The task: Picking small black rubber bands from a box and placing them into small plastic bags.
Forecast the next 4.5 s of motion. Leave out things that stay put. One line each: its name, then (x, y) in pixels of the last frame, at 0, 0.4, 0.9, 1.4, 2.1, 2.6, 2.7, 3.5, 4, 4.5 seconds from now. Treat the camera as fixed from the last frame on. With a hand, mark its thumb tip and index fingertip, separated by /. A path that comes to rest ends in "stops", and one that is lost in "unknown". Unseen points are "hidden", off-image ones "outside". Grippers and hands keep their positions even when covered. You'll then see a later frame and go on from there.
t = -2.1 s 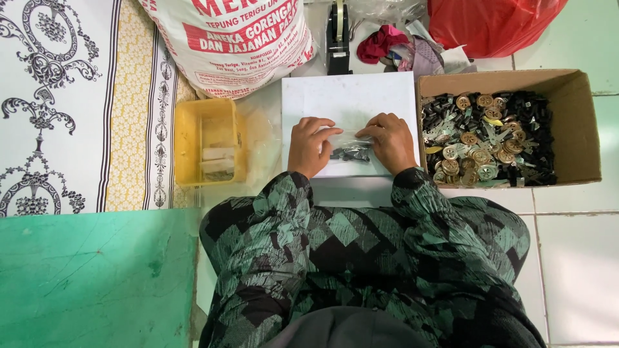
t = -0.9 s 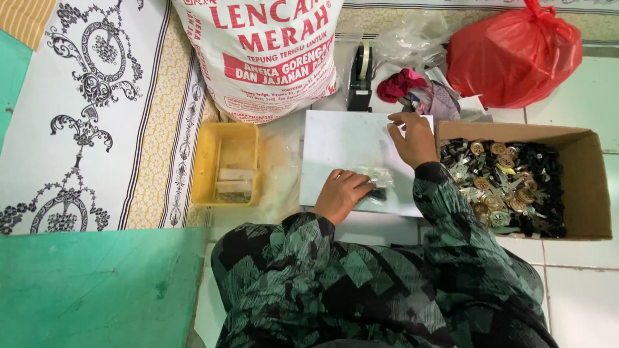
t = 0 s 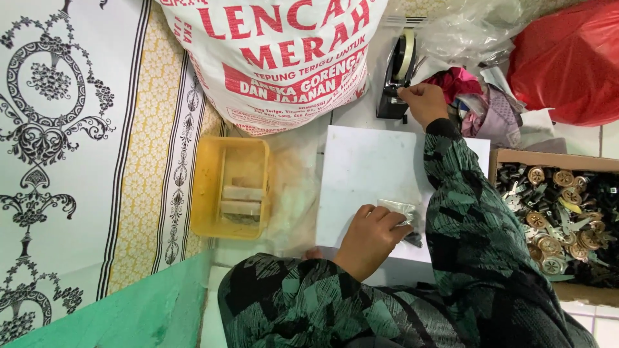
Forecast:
small clear plastic bag of black pieces: (401, 220) (404, 222) (403, 222) (403, 222) (405, 221) (408, 221) stops
strip of clear tape: hidden (400, 85) (401, 89) (399, 108) (396, 113) (397, 115) (403, 114) (420, 223) (411, 224) (416, 220)
right hand: (401, 88)/(403, 94) (403, 90)/(407, 98) (407, 86)/(405, 96) (400, 110)/(401, 109) (391, 111)/(403, 118) (393, 131)/(411, 124) (406, 111)/(406, 110) (423, 226)/(423, 218) (417, 227)/(415, 224) (416, 228)/(421, 218)

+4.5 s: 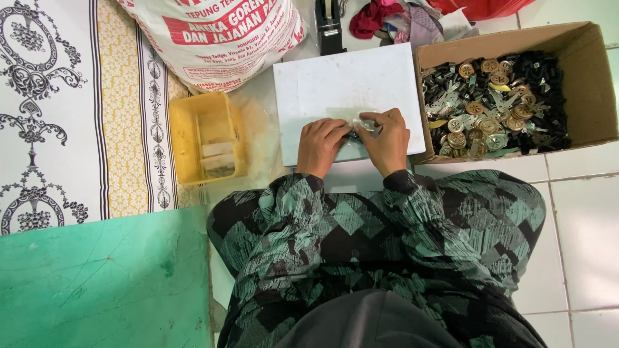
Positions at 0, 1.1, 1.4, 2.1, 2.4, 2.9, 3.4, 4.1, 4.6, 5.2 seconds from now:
small clear plastic bag of black pieces: (353, 130) (353, 129) (353, 130) (335, 130) (333, 133) (351, 137) (355, 132) (337, 138) (223, 139) (228, 117)
left hand: (345, 134)/(348, 127) (344, 133)/(352, 126) (345, 132)/(350, 129) (320, 135)/(334, 128) (325, 138)/(331, 128) (348, 152)/(336, 131) (345, 145)/(335, 130) (318, 143)/(315, 138) (182, 147)/(184, 144) (201, 118)/(199, 119)
right hand: (359, 129)/(362, 119) (370, 131)/(358, 124) (375, 119)/(365, 105) (347, 149)/(346, 150) (356, 142)/(357, 131) (364, 133)/(366, 130) (353, 149)/(356, 140) (320, 144)/(325, 144) (210, 140)/(212, 134) (216, 107)/(209, 102)

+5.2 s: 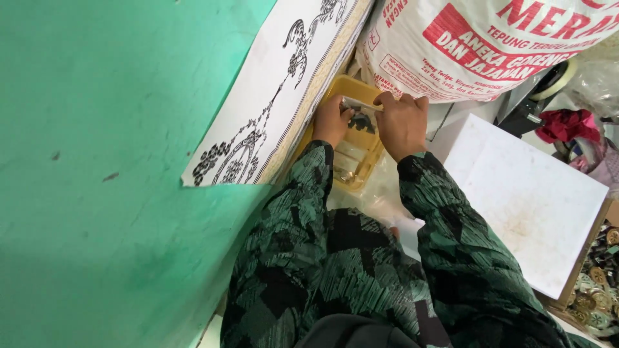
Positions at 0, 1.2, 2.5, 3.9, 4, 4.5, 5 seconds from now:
small clear plastic bag of black pieces: (361, 117) (364, 124) (352, 128) stops
left hand: (352, 109)/(347, 106) (376, 127)/(379, 110) (476, 237)/(485, 235) (556, 242)/(558, 249) (547, 242)/(551, 246) (538, 237)/(538, 241) (581, 250)/(585, 246)
right hand: (380, 112)/(380, 103) (435, 132)/(428, 125) (559, 290)/(547, 279) (587, 255)/(588, 252) (575, 254)/(580, 252) (568, 248)/(574, 244) (579, 252)/(583, 256)

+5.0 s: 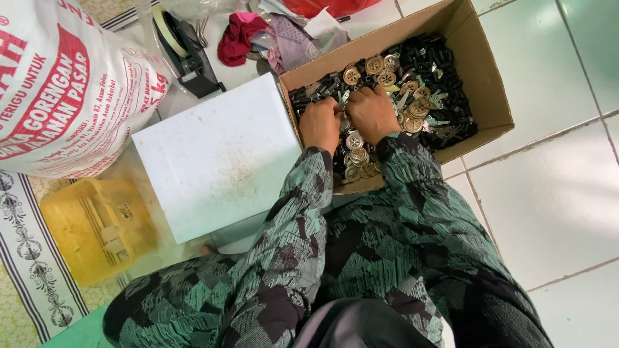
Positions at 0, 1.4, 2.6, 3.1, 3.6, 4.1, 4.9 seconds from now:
small shiny metal clip: hidden (220, 197) (229, 182) (230, 182) (233, 178) (229, 180) (223, 183)
left hand: (335, 116)/(335, 109) (211, 210)/(205, 198) (224, 196)/(213, 185) (195, 193)/(180, 184) (196, 196)/(182, 188) (240, 169)/(235, 157) (327, 122)/(330, 127)
right hand: (349, 110)/(354, 111) (215, 200)/(215, 193) (230, 185)/(222, 177) (229, 185)/(225, 178) (236, 182)/(228, 175) (317, 120)/(317, 113) (353, 115)/(352, 114)

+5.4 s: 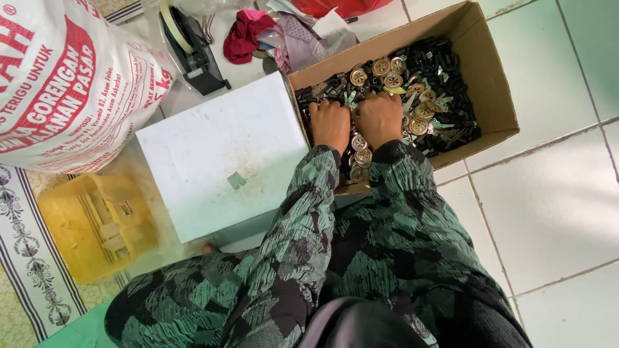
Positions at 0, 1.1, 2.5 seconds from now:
small shiny metal clip: hidden (348, 108) (216, 195)
left hand: (339, 117)/(342, 126) (348, 109)/(349, 97) (230, 196)/(214, 188)
right hand: (366, 114)/(365, 116) (359, 116)/(355, 107) (217, 196)/(209, 198)

